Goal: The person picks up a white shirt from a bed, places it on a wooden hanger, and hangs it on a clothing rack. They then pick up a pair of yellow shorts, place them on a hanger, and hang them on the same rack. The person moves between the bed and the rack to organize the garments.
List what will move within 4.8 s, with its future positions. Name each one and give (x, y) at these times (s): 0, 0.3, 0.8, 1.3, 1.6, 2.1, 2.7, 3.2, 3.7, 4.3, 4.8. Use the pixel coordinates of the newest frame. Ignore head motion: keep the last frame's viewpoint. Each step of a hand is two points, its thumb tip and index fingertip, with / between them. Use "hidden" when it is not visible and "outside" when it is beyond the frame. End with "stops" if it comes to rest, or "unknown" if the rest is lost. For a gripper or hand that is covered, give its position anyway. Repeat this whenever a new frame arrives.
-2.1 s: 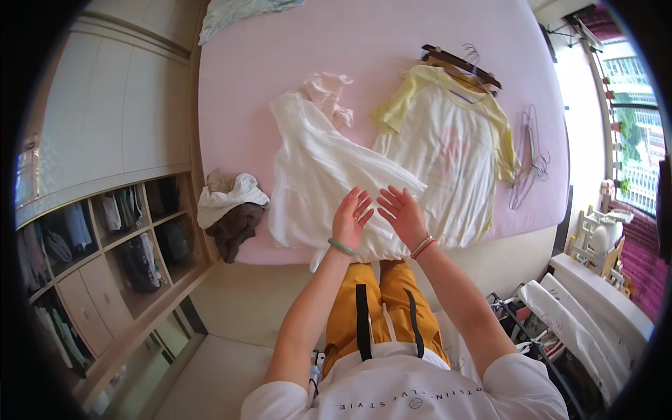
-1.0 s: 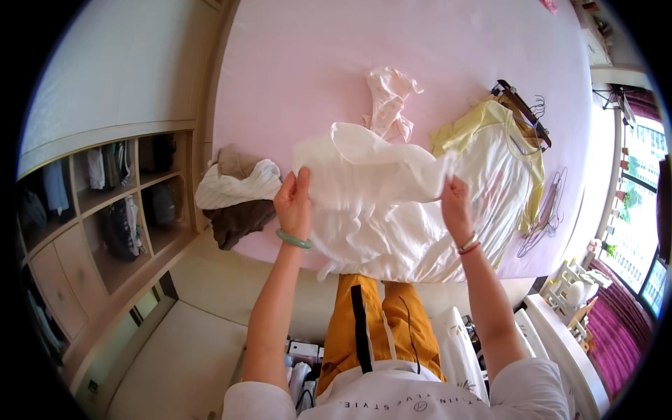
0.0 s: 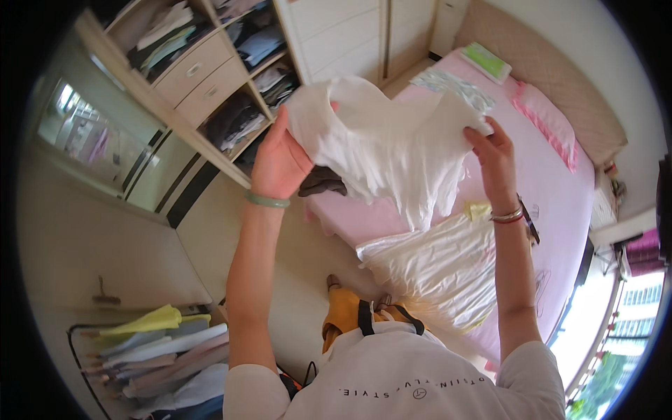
white sleeveless shirt: (394, 147) (287, 183) (184, 216) (153, 210) (137, 201) (128, 175) (123, 135) (127, 108) (137, 82) (138, 70) (144, 61)
left hand: (285, 107)/(318, 96) (222, 178)/(233, 159) (130, 204)/(136, 194) (107, 189)/(113, 184) (98, 182)/(99, 179) (100, 151)/(106, 146) (102, 122)/(108, 118) (115, 96)/(119, 93) (124, 77)/(128, 74) (128, 65)/(131, 63) (135, 55)/(137, 54)
right hand: (465, 128)/(464, 116) (273, 154)/(269, 148) (148, 175)/(148, 176) (125, 162)/(125, 166) (106, 167)/(106, 171) (118, 134)/(116, 137) (118, 109)/(116, 112) (125, 87)/(123, 88) (134, 68)/(132, 70) (137, 57)/(136, 59) (142, 50)/(140, 51)

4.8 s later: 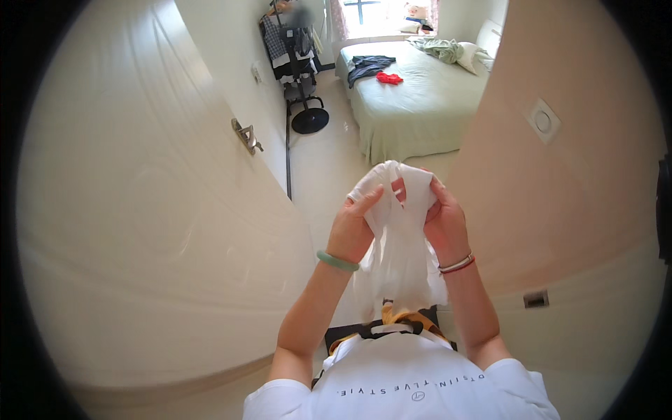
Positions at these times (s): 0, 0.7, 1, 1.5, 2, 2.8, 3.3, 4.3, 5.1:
white sleeveless shirt: (397, 241) (337, 82) (339, 57) (328, 30) (329, 14) (324, 5) (319, 6) (318, 10) (311, 11)
left hand: (380, 190)/(388, 176) (332, 60)/(333, 58) (339, 43)/(339, 42) (328, 22)/(325, 22) (332, 9)/(331, 9) (322, 2)/(319, 4) (318, 3)/(316, 6) (317, 8)/(316, 9) (303, 7)/(302, 9)
right hand: (435, 180)/(418, 172) (357, 59)/(349, 60) (360, 43)/(353, 43) (336, 18)/(331, 20) (341, 7)/(337, 8) (316, 4)/(313, 4) (299, 16)/(298, 14) (299, 18)/(297, 16) (290, 16)/(289, 14)

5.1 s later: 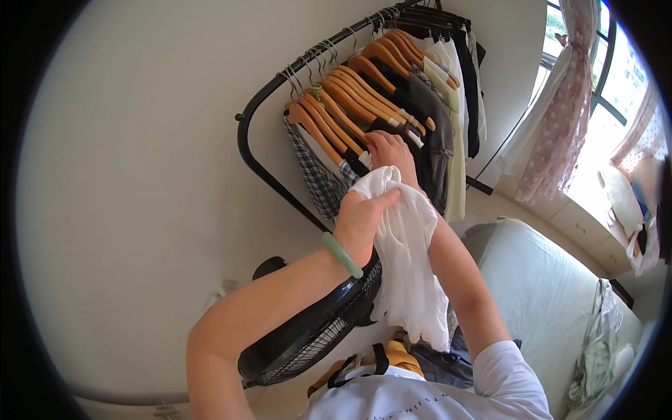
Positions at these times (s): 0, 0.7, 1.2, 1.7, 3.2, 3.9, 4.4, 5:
white sleeveless shirt: (404, 252) (411, 245) (454, 287) (502, 349) (493, 376) (493, 410) (465, 384) (481, 387)
wooden hanger with green kiwi tag: (336, 111) (368, 82) (527, 129) (615, 240) (594, 370) hidden hidden (599, 317)
left hand: (398, 191)/(400, 183) (411, 200)/(414, 187) (498, 231)/(501, 218) (554, 322)/(558, 305) (557, 361)/(525, 327) (574, 372)/(584, 341) (540, 369)/(545, 348) (519, 291)/(508, 273)
right hand: (369, 148)/(369, 136) (413, 145)/(422, 144) (539, 252)/(527, 238) (563, 340)/(558, 320) (540, 416)/(537, 402) outside (472, 387)/(496, 375) (518, 410)/(527, 413)

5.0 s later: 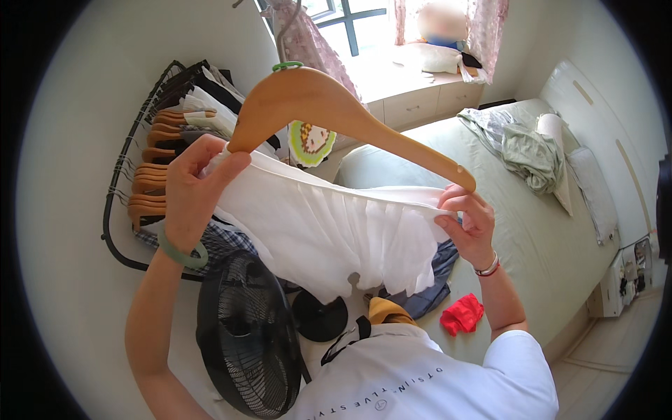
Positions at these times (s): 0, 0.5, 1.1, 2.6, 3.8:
white sleeveless shirt: (336, 231) (336, 245) (358, 240) (346, 228) (335, 225)
wooden hanger with green kiwi tag: (310, 100) (302, 121) (322, 120) (321, 169) (322, 99)
left hand: (244, 156)/(236, 158) (249, 176)/(238, 171) (265, 180)/(257, 171) (258, 187)/(249, 183) (256, 158)/(256, 150)
right hand: (433, 219)/(444, 210) (452, 255)/(462, 245) (491, 259)/(501, 248) (467, 187)/(476, 186) (386, 146)/(393, 150)

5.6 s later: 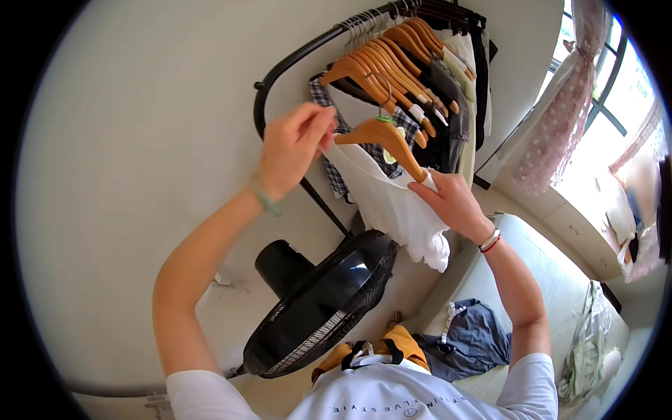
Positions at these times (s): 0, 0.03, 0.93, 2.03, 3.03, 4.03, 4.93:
white sleeveless shirt: (394, 205) (387, 204) (327, 191) (343, 186) (338, 192) (328, 199) (158, 344)
wooden hanger with green kiwi tag: (380, 133) (373, 130) (291, 118) (305, 115) (300, 117) (292, 119) (123, 329)
left hand: (329, 111)/(332, 127) (309, 113)/(315, 129) (266, 132)/(268, 126) (283, 128)/(283, 121) (277, 130)/(278, 109) (272, 122)/(278, 115) (164, 382)/(165, 365)
right hand: (412, 187)/(433, 193) (405, 183)/(427, 190) (328, 160)/(352, 156) (376, 131)/(374, 110) (387, 127)/(393, 113) (368, 167)/(377, 159) (189, 373)/(177, 357)

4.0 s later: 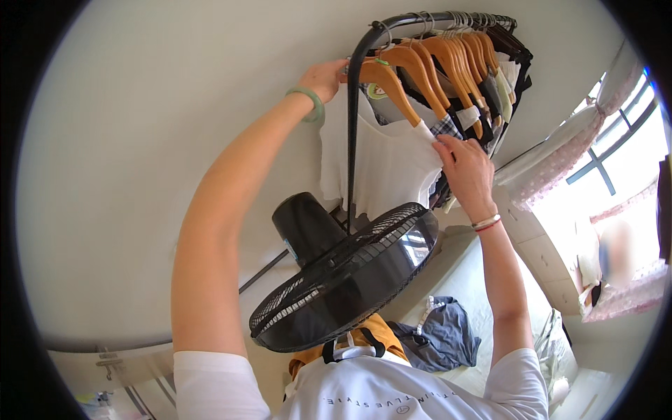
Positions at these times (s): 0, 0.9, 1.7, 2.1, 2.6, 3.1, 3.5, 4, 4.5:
white sleeveless shirt: (380, 163) (154, 290) hidden hidden hidden hidden hidden hidden hidden
wooden hanger with green kiwi tag: (380, 76) (114, 261) hidden hidden hidden hidden hidden hidden hidden
left hand: (344, 72)/(348, 68) (135, 338)/(142, 317) outside unknown
right hand: (441, 145)/(445, 140) (187, 333)/(167, 308) unknown

